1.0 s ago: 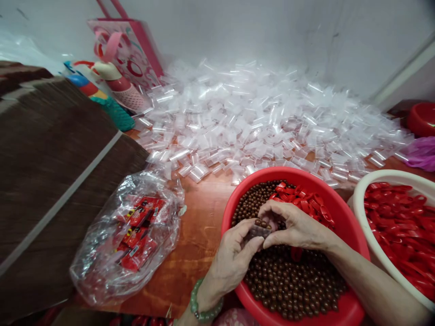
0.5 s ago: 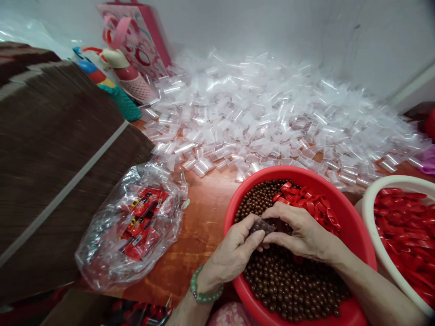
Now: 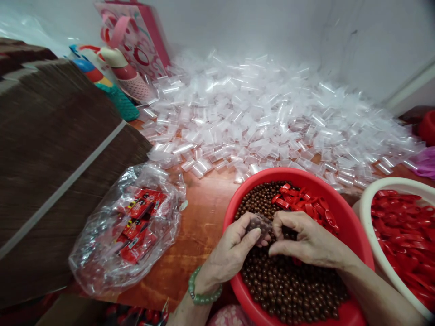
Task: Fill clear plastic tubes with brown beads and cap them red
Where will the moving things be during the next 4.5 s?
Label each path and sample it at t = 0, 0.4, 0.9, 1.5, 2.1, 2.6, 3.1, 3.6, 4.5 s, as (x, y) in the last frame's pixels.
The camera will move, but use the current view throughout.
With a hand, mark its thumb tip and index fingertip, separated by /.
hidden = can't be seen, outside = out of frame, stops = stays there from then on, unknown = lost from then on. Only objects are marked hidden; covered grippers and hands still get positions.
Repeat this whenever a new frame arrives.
clear plastic tube of brown beads: (259, 226) (250, 241) (254, 231) (252, 230) (252, 224) (259, 230) stops
red plastic cap: hidden hidden hidden (271, 223) (273, 216) (263, 218) (256, 214) (256, 216) (260, 218)
left hand: (264, 229)/(268, 231) (261, 248)/(264, 243) (262, 235)/(264, 227) (272, 233)/(264, 228) (266, 226)/(264, 221) (269, 235)/(271, 232) (273, 231)/(275, 221) (272, 232)/(269, 234) (266, 231)/(266, 229)
right hand: (269, 255)/(283, 246) (298, 199)/(292, 198) (293, 185)/(292, 186) (271, 205)/(268, 200) (277, 222)/(265, 205) (266, 224)/(258, 219) (256, 238)/(254, 206) (252, 240)/(251, 208) (262, 224)/(253, 212)

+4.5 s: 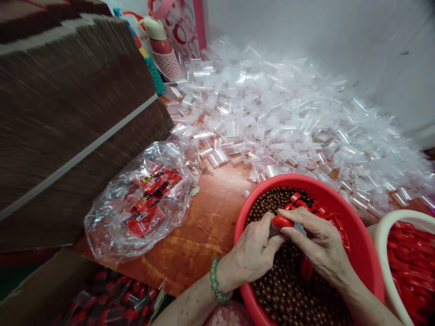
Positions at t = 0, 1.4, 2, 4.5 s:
left hand: (284, 236)/(284, 233) (299, 233)/(302, 225) (301, 255)/(295, 219) (250, 262)/(262, 249)
right hand: (285, 227)/(278, 213) (272, 240)/(274, 205) (278, 241)/(277, 204) (302, 232)/(298, 227)

